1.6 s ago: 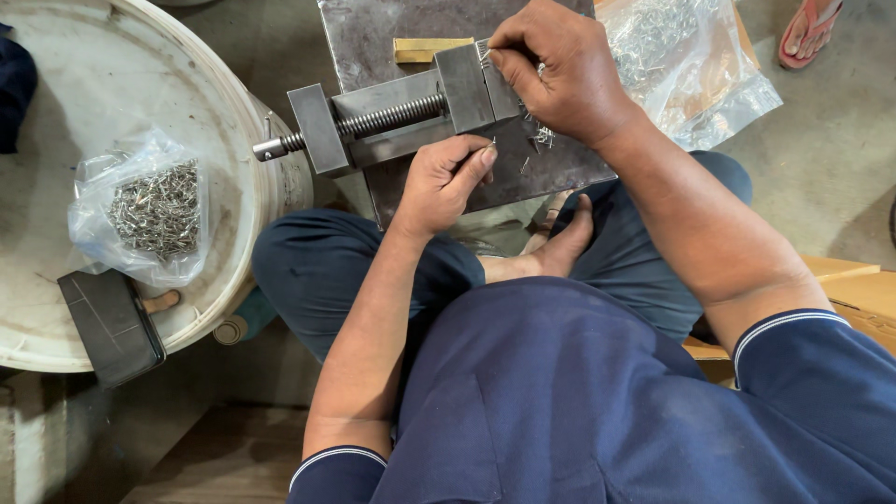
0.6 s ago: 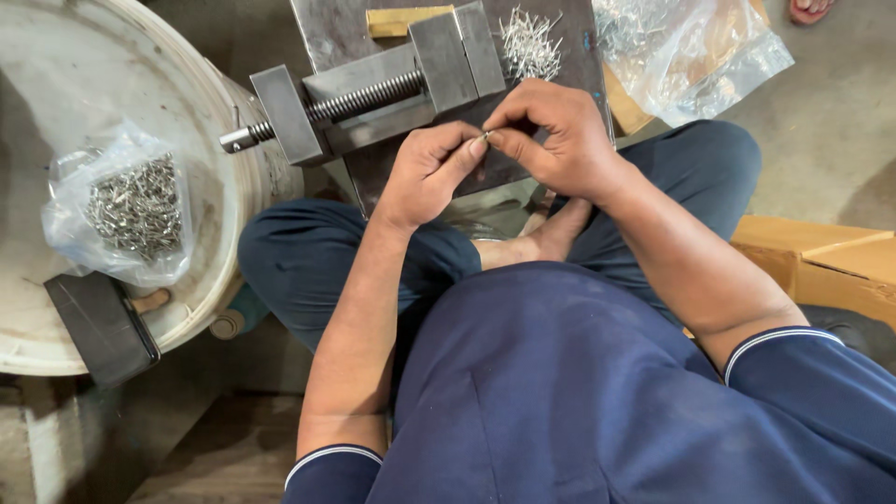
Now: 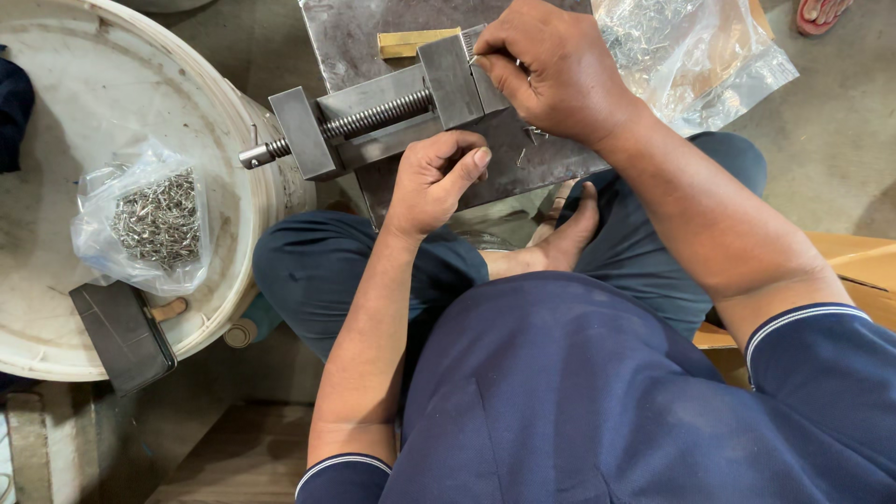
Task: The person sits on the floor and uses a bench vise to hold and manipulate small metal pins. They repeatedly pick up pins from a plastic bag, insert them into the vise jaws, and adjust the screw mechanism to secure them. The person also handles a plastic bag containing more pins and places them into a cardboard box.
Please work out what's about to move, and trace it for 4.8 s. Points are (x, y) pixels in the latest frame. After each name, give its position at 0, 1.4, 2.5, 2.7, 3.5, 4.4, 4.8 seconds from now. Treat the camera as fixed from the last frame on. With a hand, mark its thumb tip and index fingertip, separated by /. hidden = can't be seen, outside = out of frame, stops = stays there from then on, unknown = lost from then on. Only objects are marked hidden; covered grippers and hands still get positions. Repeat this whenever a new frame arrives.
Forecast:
small metal pin: hidden (505, 161) (472, 62) (475, 67) hidden hidden hidden
left hand: (484, 155)/(486, 157) (506, 170)/(502, 161) (490, 158)/(489, 150) stops
right hand: (489, 63)/(491, 53) (516, 155)/(515, 154) (483, 64)/(490, 53) (506, 64)/(504, 48) (533, 138)/(528, 125) (527, 160)/(524, 145) (521, 159)/(524, 147)

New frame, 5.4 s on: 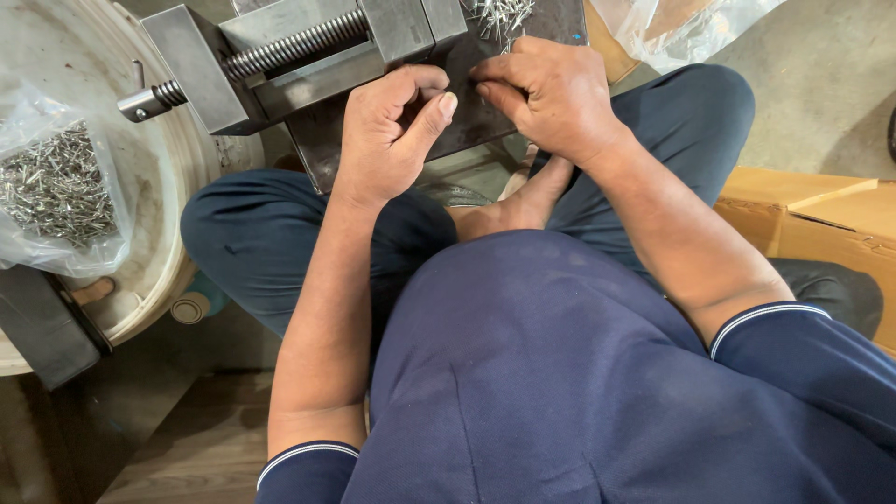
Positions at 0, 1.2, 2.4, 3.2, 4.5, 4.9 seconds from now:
small metal pin: (475, 84) outside hidden hidden hidden hidden
small metal pin: hidden hidden hidden hidden (488, 71) outside
left hand: (453, 101)/(445, 94) (452, 91)/(446, 73) (453, 95)/(445, 86) (475, 83)/(462, 58) (490, 77)/(474, 83) (485, 87)/(468, 90)
right hand: (481, 90)/(480, 72) outside (530, 69)/(533, 60) (502, 59)/(502, 43) (500, 83)/(499, 65) outside

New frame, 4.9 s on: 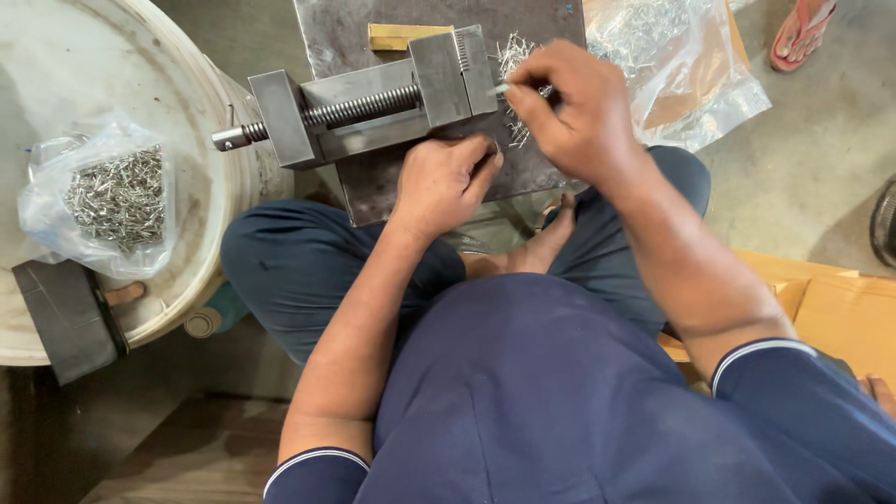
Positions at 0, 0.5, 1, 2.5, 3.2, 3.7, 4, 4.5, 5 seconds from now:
small metal pin: (498, 90) (467, 64) (467, 65) hidden hidden hidden hidden hidden hidden
small metal pin: hidden (488, 137) (490, 136) (495, 161) (487, 137) (465, 70) (466, 68) (467, 83) hidden
left hand: (502, 159)/(487, 160) (495, 151)/(482, 158) (494, 152)/(487, 153) (490, 173)/(489, 164) (480, 154)/(479, 159) stops
right hand: (517, 92)/(523, 87) (489, 62)/(490, 56) (487, 66)/(487, 60) (500, 162)/(504, 153) (500, 137)/(506, 128) (477, 68)/(483, 60) (475, 67)/(484, 57) (483, 86)/(485, 76) (533, 137)/(536, 128)

